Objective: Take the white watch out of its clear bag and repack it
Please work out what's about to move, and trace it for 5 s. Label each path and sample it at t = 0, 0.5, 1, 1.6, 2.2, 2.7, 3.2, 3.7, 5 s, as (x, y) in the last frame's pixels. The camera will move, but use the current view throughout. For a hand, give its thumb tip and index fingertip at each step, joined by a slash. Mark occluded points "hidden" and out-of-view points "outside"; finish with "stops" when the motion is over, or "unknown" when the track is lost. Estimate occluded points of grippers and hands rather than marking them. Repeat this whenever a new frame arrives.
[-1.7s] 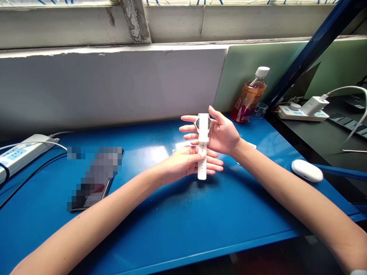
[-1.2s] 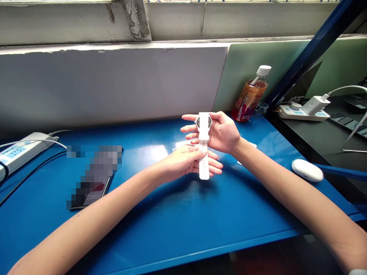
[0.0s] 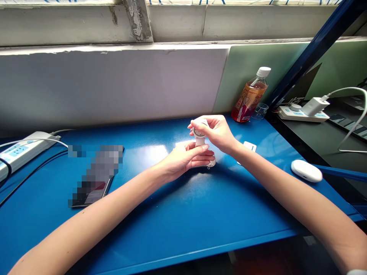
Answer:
white wristwatch: (200, 137) (204, 140) (204, 138) (202, 133) (208, 145) (210, 148) (210, 152) (208, 155) (208, 157)
left hand: (211, 146)/(212, 149) (216, 151)/(215, 157) (215, 148)/(213, 157) (211, 144)/(213, 147) (197, 151)/(204, 142) (202, 169)/(200, 146) (197, 168)/(197, 152) stops
right hand: (192, 122)/(191, 130) (199, 114)/(188, 123) (206, 106)/(190, 115) (205, 110)/(199, 114) (215, 138)/(208, 146) (218, 141)/(215, 142) (220, 146)/(217, 148) (215, 151)/(214, 147) (221, 156)/(206, 148)

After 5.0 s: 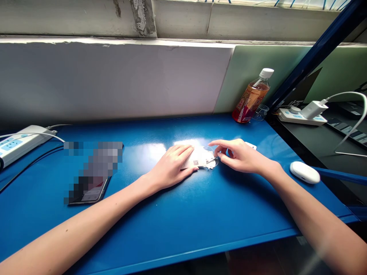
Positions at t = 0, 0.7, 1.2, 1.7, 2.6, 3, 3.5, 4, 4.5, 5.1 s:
clear plastic bag with white insert and tag: (197, 158) (196, 158) (196, 158) (196, 157) (196, 158) (197, 157) (200, 161) (201, 155) (207, 158) (207, 163)
left hand: (198, 169)/(197, 151) (198, 169)/(197, 149) (197, 169)/(197, 149) (197, 169)/(197, 149) (198, 169)/(198, 149) (197, 169)/(198, 150) (198, 171)/(201, 153) (196, 168)/(202, 153) (191, 162)/(193, 144) (194, 172)/(197, 146)
right hand: (221, 156)/(207, 148) (225, 148)/(214, 143) (210, 157)/(206, 157) (209, 161)/(204, 160) (206, 174)/(199, 160) (208, 163)/(201, 160) (212, 156)/(201, 150) (218, 148)/(213, 147) (217, 141)/(215, 144) (211, 144)/(210, 145)

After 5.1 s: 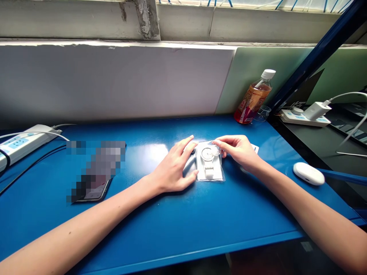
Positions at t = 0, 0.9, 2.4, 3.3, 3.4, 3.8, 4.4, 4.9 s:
white wristwatch: (208, 158) (205, 160) (204, 159) (204, 159) (203, 159) (204, 159) (201, 154) (201, 156)
clear plastic bag with white insert and tag: (209, 162) (206, 163) (204, 161) (204, 162) (203, 162) (204, 161) (200, 156) (200, 156)
left hand: (196, 171)/(199, 145) (201, 180)/(202, 151) (199, 176)/(200, 150) (198, 175)/(200, 150) (198, 175)/(200, 150) (198, 176)/(199, 149) (189, 161)/(195, 148) (195, 167)/(196, 148)
right hand: (213, 144)/(212, 145) (209, 176)/(204, 146) (212, 180)/(207, 144) (212, 180)/(208, 144) (211, 180)/(208, 144) (212, 180)/(204, 145) (212, 157)/(208, 146) (213, 165)/(207, 145)

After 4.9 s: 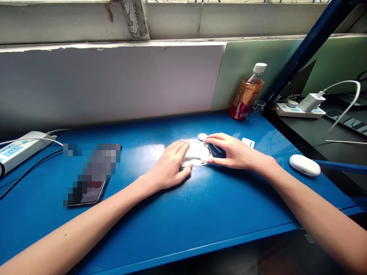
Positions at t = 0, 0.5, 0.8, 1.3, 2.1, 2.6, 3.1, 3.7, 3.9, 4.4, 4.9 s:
left hand: (191, 165)/(191, 146) (191, 167)/(185, 149) (193, 170)/(187, 150) (192, 170)/(190, 146) (184, 157)/(187, 138) (193, 171)/(194, 149) (194, 170)/(195, 153) (196, 177)/(191, 150) (194, 174)/(189, 150) (194, 175)/(189, 151) (194, 175)/(190, 145)
right hand: (208, 163)/(202, 142) (210, 170)/(202, 146) (210, 170)/(202, 146) (210, 170)/(203, 147) (211, 151)/(207, 147) (211, 152)/(207, 147) (209, 170)/(202, 151) (210, 170)/(202, 150) (209, 170)/(202, 150) (215, 174)/(206, 147) (214, 170)/(205, 144)

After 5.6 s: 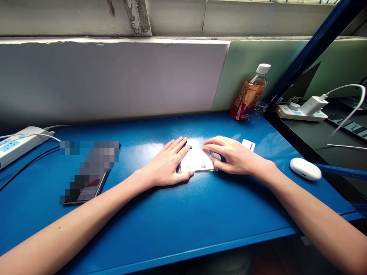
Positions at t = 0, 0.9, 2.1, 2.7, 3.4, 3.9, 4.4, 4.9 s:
right hand: (212, 160)/(202, 151) (215, 158)/(206, 161) (213, 153)/(211, 154) (213, 155)/(209, 154) (211, 160)/(206, 156) (207, 158)/(204, 156) (214, 153)/(210, 151) (220, 159)/(214, 148)

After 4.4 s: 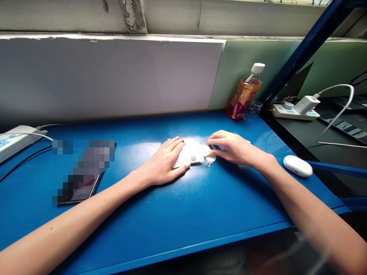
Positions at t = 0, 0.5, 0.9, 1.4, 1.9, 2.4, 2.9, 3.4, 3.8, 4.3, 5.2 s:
white wristwatch: (204, 150) (208, 152) (206, 152) (210, 136) (198, 137) (194, 146) (194, 151) (208, 141) (193, 144) (192, 149) (194, 149)
clear plastic bag with white insert and tag: (189, 154) (190, 156) (190, 156) (189, 156) (189, 158) (177, 156) stops
left hand: (189, 167)/(188, 146) (190, 169)/(188, 146) (190, 169)/(189, 146) (189, 169)/(188, 147) (186, 158)/(179, 129) (189, 160)/(192, 144) (183, 157)/(191, 157) (207, 163)/(213, 174) (202, 155)/(214, 167) (201, 158)/(211, 171) (200, 160)/(211, 172)
right hand: (210, 152)/(207, 150) (216, 157)/(210, 147) (207, 161)/(204, 153) (221, 138)/(216, 134) (216, 138)/(210, 130) (204, 152)/(199, 143) (201, 158)/(199, 153) (212, 129)/(196, 135) (194, 113)/(171, 127) (198, 120)/(173, 134) (197, 125)/(174, 136)

